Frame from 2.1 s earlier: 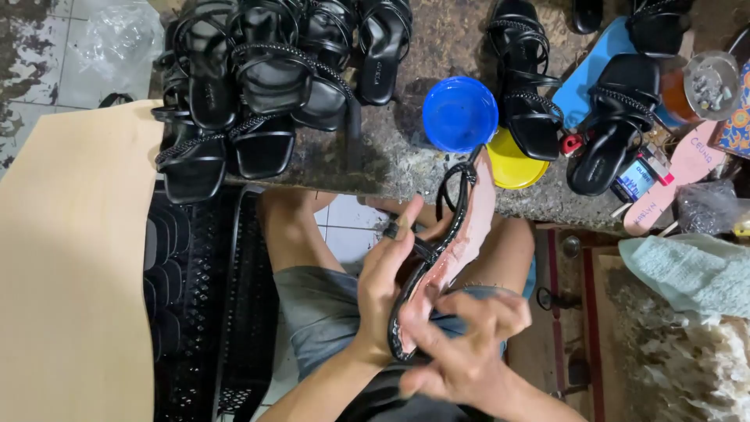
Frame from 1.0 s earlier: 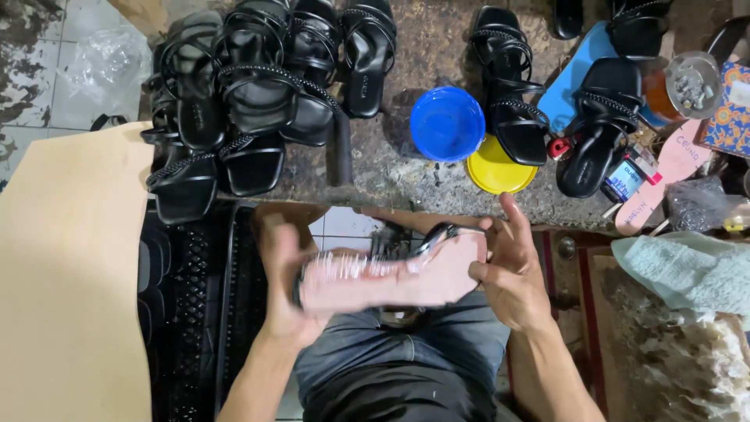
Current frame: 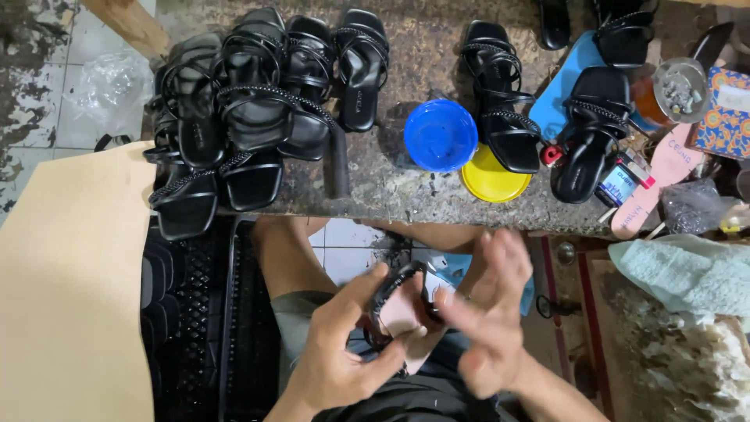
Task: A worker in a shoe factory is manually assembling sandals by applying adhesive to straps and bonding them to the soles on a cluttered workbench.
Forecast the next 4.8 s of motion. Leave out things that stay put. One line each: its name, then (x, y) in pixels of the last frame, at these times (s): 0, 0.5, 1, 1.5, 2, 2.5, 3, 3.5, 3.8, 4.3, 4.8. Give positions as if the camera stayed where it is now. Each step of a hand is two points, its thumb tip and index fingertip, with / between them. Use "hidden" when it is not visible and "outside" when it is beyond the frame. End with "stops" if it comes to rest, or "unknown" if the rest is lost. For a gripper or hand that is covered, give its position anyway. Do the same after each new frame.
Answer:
black strappy sandal with pink underside: (404, 319) (409, 344) (410, 350) (407, 355) (406, 354) (404, 358) (400, 356) (398, 355) (399, 356) (374, 340) (373, 330)
left hand: (406, 338)/(383, 270) (430, 367)/(413, 300) (416, 379)/(427, 302) (415, 379)/(432, 299) (413, 381)/(430, 289) (409, 388)/(429, 292) (410, 374)/(428, 282) (407, 379)/(427, 280) (402, 376)/(430, 277) (355, 296)/(355, 326) (356, 306)/(335, 333)
right hand: (473, 362)/(438, 300) (437, 391)/(428, 319) (439, 406)/(416, 348) (463, 414)/(433, 331) (439, 388)/(424, 319) (462, 397)/(433, 321) (431, 400)/(427, 304) (426, 389)/(414, 321) (432, 388)/(422, 334) (451, 247)/(456, 201) (450, 177)/(441, 189)

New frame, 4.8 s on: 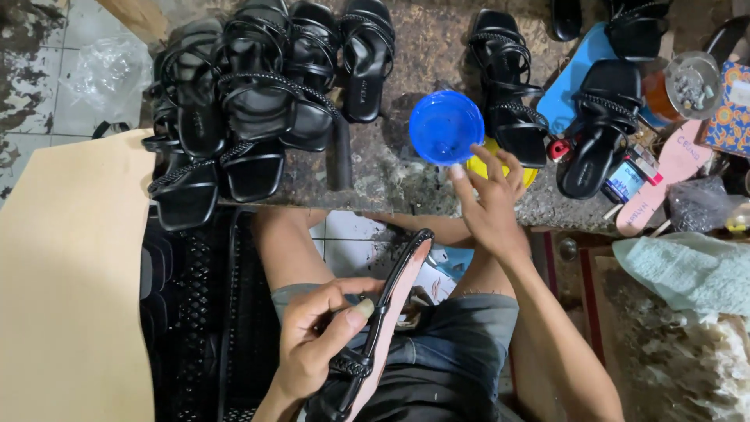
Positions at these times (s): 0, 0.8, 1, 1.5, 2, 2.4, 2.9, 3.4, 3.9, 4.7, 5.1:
black strappy sandal with pink underside: (377, 331) (424, 365) (423, 366) (426, 363) (430, 361) (415, 348) (379, 329) (406, 336) (419, 350) (417, 341) (413, 337)
left hand: (360, 306)/(339, 333) (403, 367)/(369, 390) (404, 362)/(375, 392) (410, 363)/(381, 393) (410, 365)/(380, 388) (403, 344)/(366, 369) (354, 313)/(334, 345) (377, 325)/(375, 347) (403, 344)/(379, 370) (401, 333)/(379, 363) (390, 327)/(371, 355)
right hand: (455, 174)/(446, 186) (468, 360)/(460, 297) (453, 381)/(441, 315) (456, 376)/(449, 315) (447, 386)/(444, 332) (481, 334)/(486, 295) (441, 161)/(455, 137) (429, 407)/(413, 336) (444, 387)/(433, 324) (426, 362)/(433, 301) (438, 391)/(426, 326)

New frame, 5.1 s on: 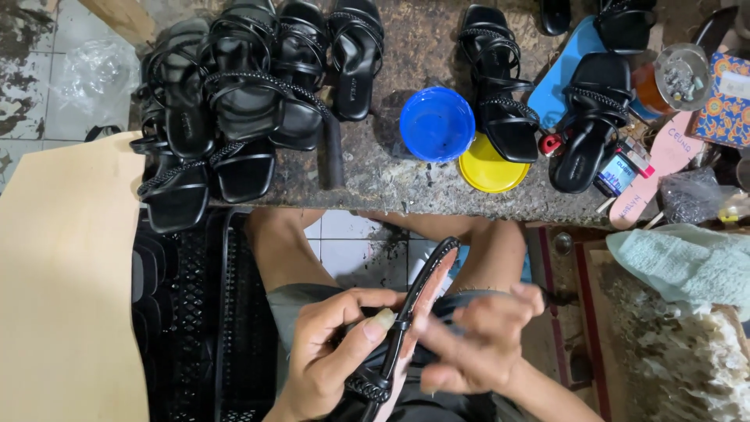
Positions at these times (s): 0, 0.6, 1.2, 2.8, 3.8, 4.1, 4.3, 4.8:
black strappy sandal with pink underside: (401, 331) (386, 336) (354, 293) (419, 330) (424, 324) stops
left hand: (377, 321)/(359, 349) (335, 284)/(338, 293) (316, 288)/(316, 311) (386, 376)/(380, 375) (397, 365)/(391, 370) (402, 368)/(393, 372) (403, 371)/(391, 375) (401, 362)/(392, 369)
right hand: (427, 384)/(415, 320) (467, 274)/(485, 195) (427, 173)/(431, 136) (440, 404)/(428, 332) (442, 392)/(427, 333) (449, 395)/(442, 330) (437, 398)/(431, 347) (438, 404)/(426, 355)

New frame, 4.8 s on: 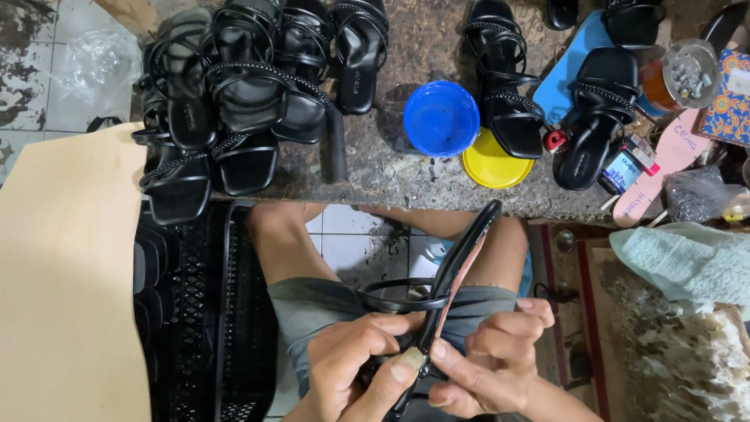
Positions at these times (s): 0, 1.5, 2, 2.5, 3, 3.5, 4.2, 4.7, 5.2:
black strappy sandal with pink underside: (434, 314) (423, 309) (425, 302) (419, 298) (418, 296) (421, 297) (418, 297) (415, 296) (374, 283)
left hand: (409, 353)/(399, 360) (388, 346)/(390, 351) (395, 326)/(404, 341) (390, 313)/(395, 338) (391, 304)/(392, 336) (399, 303)/(412, 327) (394, 304)/(402, 325) (385, 302)/(396, 321) (343, 291)/(354, 269)
right hand: (444, 396)/(433, 347) (473, 409)/(423, 369) (456, 412)/(423, 352) (427, 410)/(418, 337) (450, 395)/(419, 339) (436, 413)/(422, 338) (424, 412)/(413, 354) (444, 336)/(430, 286) (434, 146)/(443, 133)

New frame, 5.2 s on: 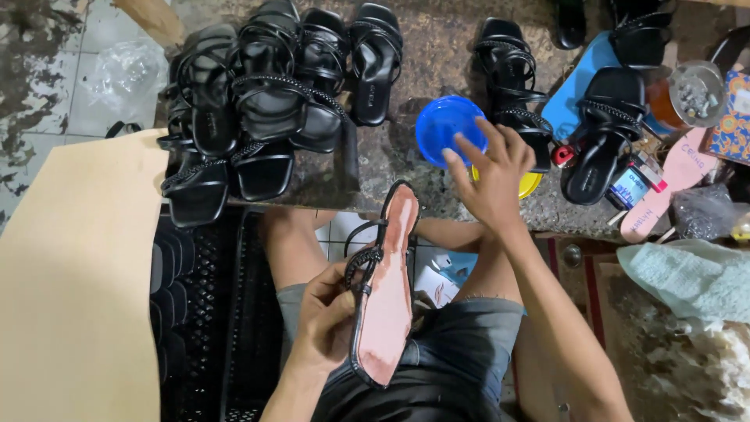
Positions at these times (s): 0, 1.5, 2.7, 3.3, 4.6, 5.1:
black strappy sandal with pink underside: (384, 288) (433, 294) (421, 281) stops
left hand: (355, 296)/(365, 275) (414, 356)/(410, 322) (398, 321)/(391, 301) (404, 325)/(390, 311) (406, 302)/(391, 299) (405, 284)/(396, 289)
right hand: (444, 159)/(453, 146) (453, 382)/(435, 338) (442, 380)/(417, 324) (433, 376)/(415, 330) (435, 407)/(418, 339) (416, 418)/(410, 341)

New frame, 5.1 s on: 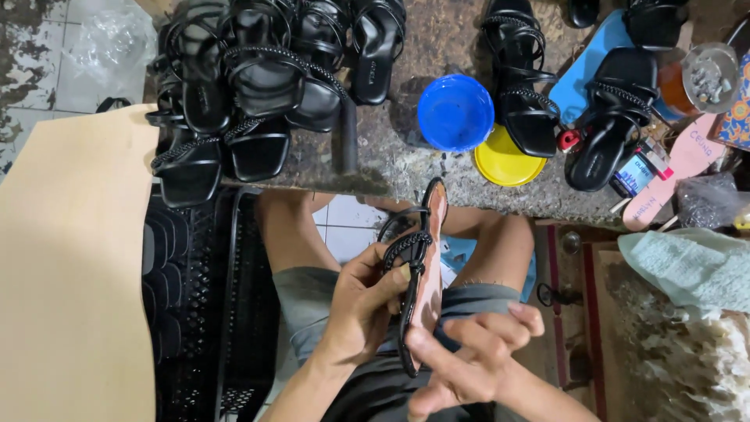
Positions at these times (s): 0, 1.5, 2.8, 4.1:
black strappy sandal with pink underside: (423, 273) (348, 256) (378, 288) (367, 254)
left hand: (407, 272)/(397, 277) (340, 225)/(380, 202) (344, 260)/(415, 241) (327, 216)/(395, 178)
right hand: (417, 411)/(412, 331) (436, 148)/(461, 121) (416, 295)/(433, 223) (367, 364)/(364, 299)

